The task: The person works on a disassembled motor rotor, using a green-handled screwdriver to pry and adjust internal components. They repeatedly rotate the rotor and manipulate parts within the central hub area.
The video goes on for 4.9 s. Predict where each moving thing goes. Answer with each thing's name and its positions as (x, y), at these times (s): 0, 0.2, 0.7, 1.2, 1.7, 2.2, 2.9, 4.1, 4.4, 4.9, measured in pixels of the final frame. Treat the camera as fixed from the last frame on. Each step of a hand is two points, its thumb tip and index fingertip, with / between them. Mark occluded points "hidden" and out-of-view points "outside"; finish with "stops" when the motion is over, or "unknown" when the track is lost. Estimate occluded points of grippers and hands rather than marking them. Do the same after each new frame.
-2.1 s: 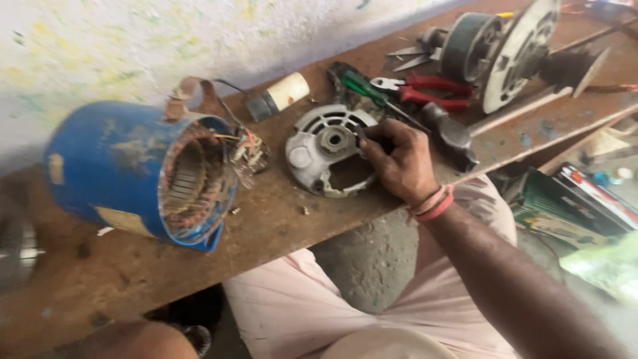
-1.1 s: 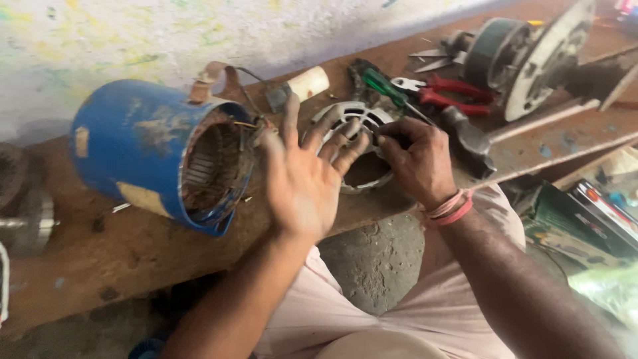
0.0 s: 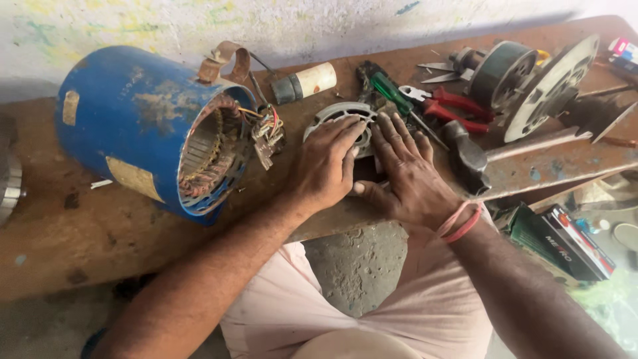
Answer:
green-handled screwdriver: (403, 104) (403, 104) (403, 104) (403, 104) (403, 104) (403, 104) (395, 97) (425, 194) (415, 183) (455, 184)
right hand: (356, 192)/(375, 131) (352, 188)/(377, 127) (356, 193)/(375, 125) (364, 183)/(376, 124) (361, 197)/(374, 129) (391, 141)/(387, 124) (427, 132)/(431, 124) (392, 166)/(392, 156) (382, 157)/(383, 149) (397, 155)/(403, 152)

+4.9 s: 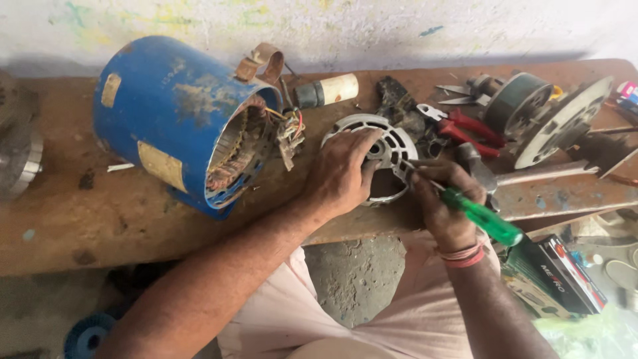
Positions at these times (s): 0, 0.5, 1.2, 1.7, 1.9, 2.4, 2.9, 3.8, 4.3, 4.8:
green-handled screwdriver: (469, 205) (440, 201) (456, 201) (452, 193) (441, 178) (454, 187) (450, 197) (453, 186) (449, 179) (455, 167)
right hand: (413, 171)/(419, 169) (403, 174)/(405, 169) (402, 167)/(409, 165) (404, 171)/(409, 163) (403, 170)/(405, 161) (400, 164)/(405, 155) (401, 165)/(406, 160) (403, 166)/(407, 159) (400, 170)/(400, 160) (401, 154)/(407, 146)

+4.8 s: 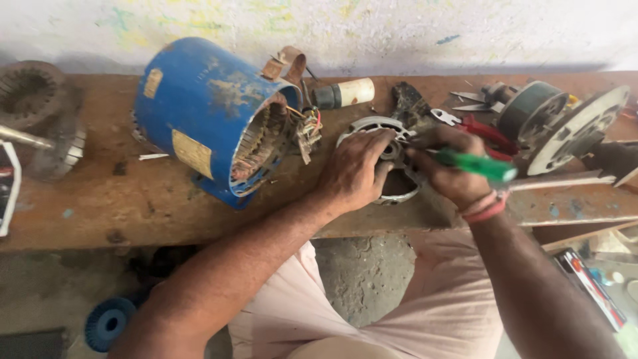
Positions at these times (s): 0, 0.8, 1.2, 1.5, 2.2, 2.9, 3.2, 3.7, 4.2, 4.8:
silver motor end cover: (385, 160) (411, 140) (395, 131) (391, 150) (388, 164) (387, 163) (378, 163) stops
green-handled screwdriver: (462, 162) (549, 213) (553, 217) (549, 219) (500, 118) (440, 126) stops
dark folded sandpaper strip: hidden (457, 181) (457, 181) (457, 181) (457, 181) (441, 170) (433, 165) (428, 165) (424, 145) (400, 148)
left hand: (387, 168)/(390, 131) (406, 163)/(406, 142) (404, 161)/(391, 135) (407, 159)/(371, 126) (382, 150)/(377, 127) (368, 142)/(371, 131) (391, 165)/(392, 141) (401, 172)/(394, 162) (397, 167)/(388, 162) (377, 154)/(371, 136)
right hand: (410, 152)/(416, 144) (462, 173)/(473, 172) (462, 176)/(473, 176) (465, 178)/(473, 176) (471, 141)/(473, 121) (434, 177)/(441, 176) (430, 184)/(429, 183) (471, 160)/(418, 171) (430, 143)/(428, 144) (401, 146)/(404, 144)

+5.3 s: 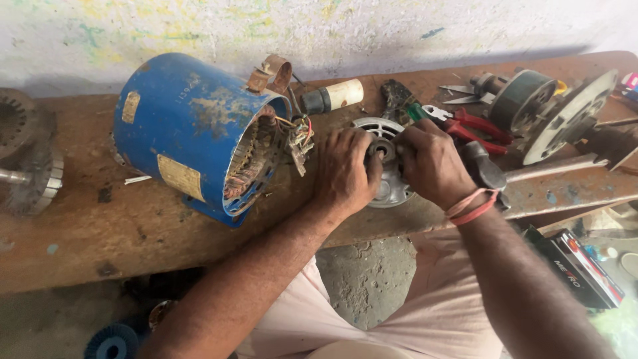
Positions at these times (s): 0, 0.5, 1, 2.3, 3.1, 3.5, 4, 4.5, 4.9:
left hand: (376, 159)/(369, 142) (375, 157)/(368, 142) (387, 169)/(371, 129) (384, 168)/(370, 129) (385, 168)/(370, 130) (384, 167)/(370, 130) (385, 170)/(370, 133) (382, 168)/(367, 129) (386, 170)/(370, 133)
right hand: (402, 146)/(398, 142) (414, 146)/(410, 132) (406, 165)/(394, 135) (403, 164)/(390, 142) (405, 164)/(392, 139) (404, 164)/(392, 151) (415, 164)/(395, 150) (405, 163)/(390, 147) (410, 166)/(394, 149)

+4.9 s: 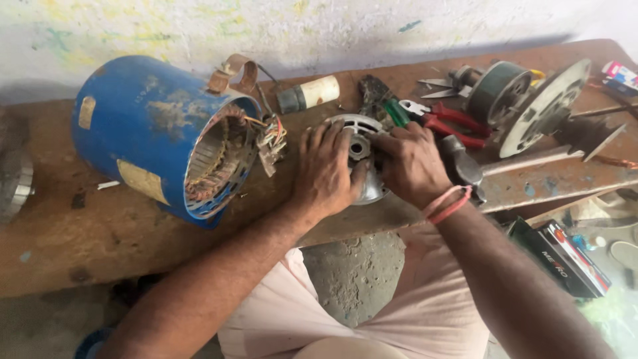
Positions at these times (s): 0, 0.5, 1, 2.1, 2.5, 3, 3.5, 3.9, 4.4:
silver motor end cover: (357, 159) (358, 160) (357, 159) (357, 157) (358, 158) (366, 154) (377, 134) (360, 159) (361, 158)
dark folded sandpaper strip: hidden hidden hidden hidden hidden (440, 158) (440, 160) (433, 164) (403, 186)
left hand: (366, 165)/(349, 129) (363, 166)/(347, 128) (365, 164)/(349, 127) (363, 164)/(348, 128) (364, 164)/(349, 129) (367, 168)/(357, 129) (377, 164)/(383, 136) (379, 163)/(345, 135) (373, 179)/(385, 168)
right hand: (390, 161)/(373, 144) (385, 162)/(368, 142) (385, 156)/(370, 140) (381, 154)/(370, 145) (388, 154)/(376, 142) (443, 172)/(447, 150) (445, 177)/(448, 160) (438, 171)/(436, 151) (399, 173)/(393, 182)

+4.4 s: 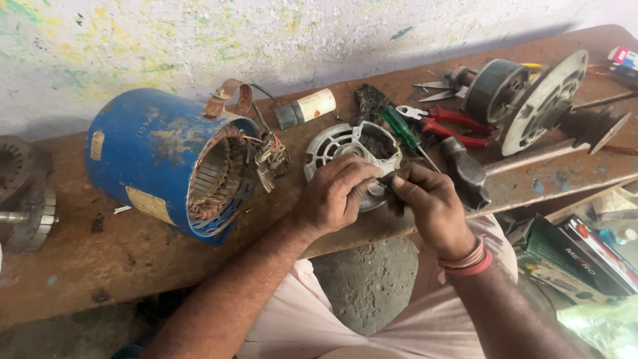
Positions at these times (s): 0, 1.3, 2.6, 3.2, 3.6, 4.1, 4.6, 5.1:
left hand: (367, 184)/(376, 173) (345, 161)/(344, 140) stops
right hand: (392, 177)/(387, 187) (380, 177)/(369, 158) (377, 213)/(362, 144) (356, 216)/(376, 150) (360, 220)/(378, 146) (364, 222)/(372, 154) (365, 225)/(371, 152) (374, 221)/(375, 154)

